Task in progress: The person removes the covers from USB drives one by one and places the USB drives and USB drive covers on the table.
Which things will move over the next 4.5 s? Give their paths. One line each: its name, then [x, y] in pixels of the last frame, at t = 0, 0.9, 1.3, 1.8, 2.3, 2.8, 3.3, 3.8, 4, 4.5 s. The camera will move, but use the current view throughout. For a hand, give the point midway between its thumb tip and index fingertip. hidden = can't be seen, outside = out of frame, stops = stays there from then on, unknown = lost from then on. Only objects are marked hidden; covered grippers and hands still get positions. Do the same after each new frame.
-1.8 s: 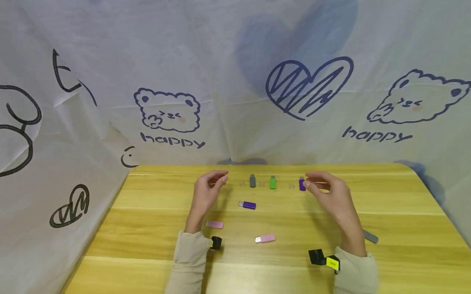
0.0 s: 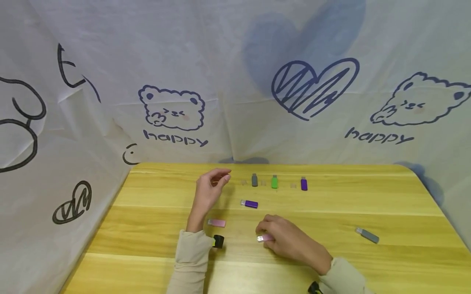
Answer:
pink USB drive: [266, 238] [266, 237] [268, 229] [269, 205] [268, 188] stops
clear USB cover: [260, 238] [260, 238] [262, 229] [263, 202] [264, 185] [260, 181] stops
left hand: [229, 173] [232, 173] [232, 172] [239, 174] [247, 176] [254, 178] stops
right hand: [257, 232] [257, 232] [258, 225] [261, 201] [261, 184] stops

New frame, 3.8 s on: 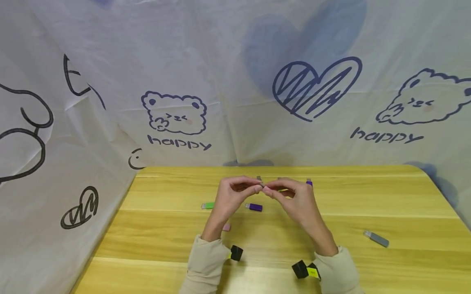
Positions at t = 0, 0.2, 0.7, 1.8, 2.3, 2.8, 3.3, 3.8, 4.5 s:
pink USB drive: [267, 189] [267, 190] [267, 190] [309, 179] [332, 177] [332, 185] [332, 188] stops
clear USB cover: [261, 185] [261, 186] [261, 186] [253, 181] [255, 182] [257, 185] [258, 186] [266, 190] [313, 192]
left hand: [258, 184] [258, 184] [258, 183] [251, 179] [252, 181] [254, 183] [255, 184] [264, 187] [306, 188]
right hand: [263, 187] [262, 187] [263, 187] [302, 176] [328, 172] [328, 179] [327, 182] [330, 181] [354, 183]

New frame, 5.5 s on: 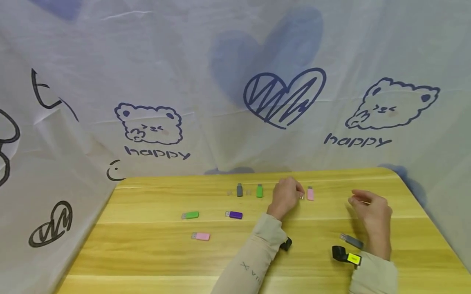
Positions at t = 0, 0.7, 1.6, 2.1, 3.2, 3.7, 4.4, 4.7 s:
gray USB drive: [352, 241] [352, 241] [352, 241] [352, 241] [352, 241] [346, 239] [339, 227] [323, 217]
clear USB cover: [343, 236] [343, 236] [343, 236] hidden hidden [343, 236] [336, 219] [320, 210]
left hand: [299, 191] [298, 188] [261, 186] [245, 185] [241, 185] [240, 185] [240, 185] [246, 187]
right hand: [344, 194] [343, 194] [331, 190] [318, 188] [329, 230] [335, 235] [328, 217] [313, 210]

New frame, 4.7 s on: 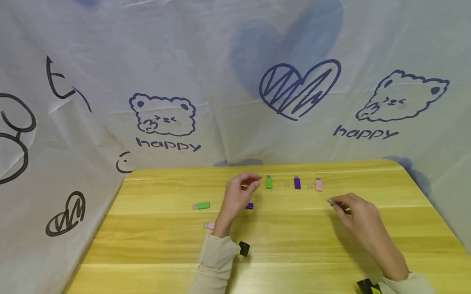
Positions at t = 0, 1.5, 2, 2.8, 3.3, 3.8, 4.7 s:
gray USB drive: [338, 205] [281, 189] [279, 190] [292, 189] [326, 191] [325, 202] [325, 204]
clear USB cover: [330, 201] [275, 186] [273, 186] [255, 180] [263, 185] [275, 192] [309, 203]
left hand: [258, 178] [273, 183] [272, 185] [254, 177] [261, 182] [272, 190] [303, 199]
right hand: [324, 201] [277, 188] [276, 188] [290, 187] [320, 186] [318, 197] [328, 195]

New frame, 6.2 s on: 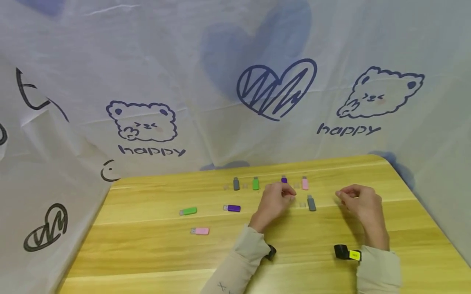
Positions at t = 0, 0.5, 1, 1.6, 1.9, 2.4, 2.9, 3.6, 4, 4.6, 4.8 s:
purple USB drive: [233, 208] [233, 208] [233, 208] [233, 208] [233, 208] [233, 208] [231, 206] [234, 204] [243, 198] [250, 195] [250, 193]
clear USB cover: [225, 207] [225, 207] [225, 207] [225, 207] [225, 207] [225, 207] [225, 206] [228, 205] [236, 196] [243, 192] [245, 190]
left hand: [289, 193] [256, 184] [231, 183] [218, 182] [215, 180] [213, 180] [212, 180] [211, 180] [215, 182] [227, 185] [230, 186]
right hand: [331, 192] [322, 187] [313, 183] [286, 185] [260, 191] [232, 202] [227, 204] [229, 203] [235, 196] [245, 192] [247, 191]

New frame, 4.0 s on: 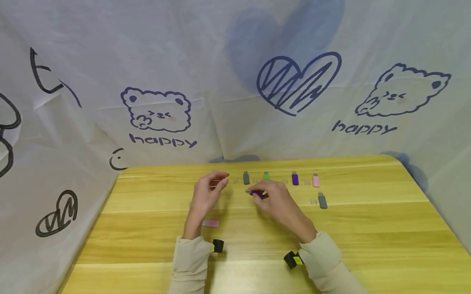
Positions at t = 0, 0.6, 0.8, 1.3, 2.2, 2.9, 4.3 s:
purple USB drive: [256, 194] [263, 191] [264, 189] [262, 188] [261, 190] [260, 190] [304, 180]
clear USB cover: [249, 191] [257, 188] [259, 185] [256, 184] [255, 186] [254, 186] [242, 183]
left hand: [227, 176] [239, 180] [243, 181] [251, 180] [252, 184] [251, 183] [240, 180]
right hand: [247, 191] [258, 187] [260, 186] [260, 185] [260, 186] [258, 187] [300, 176]

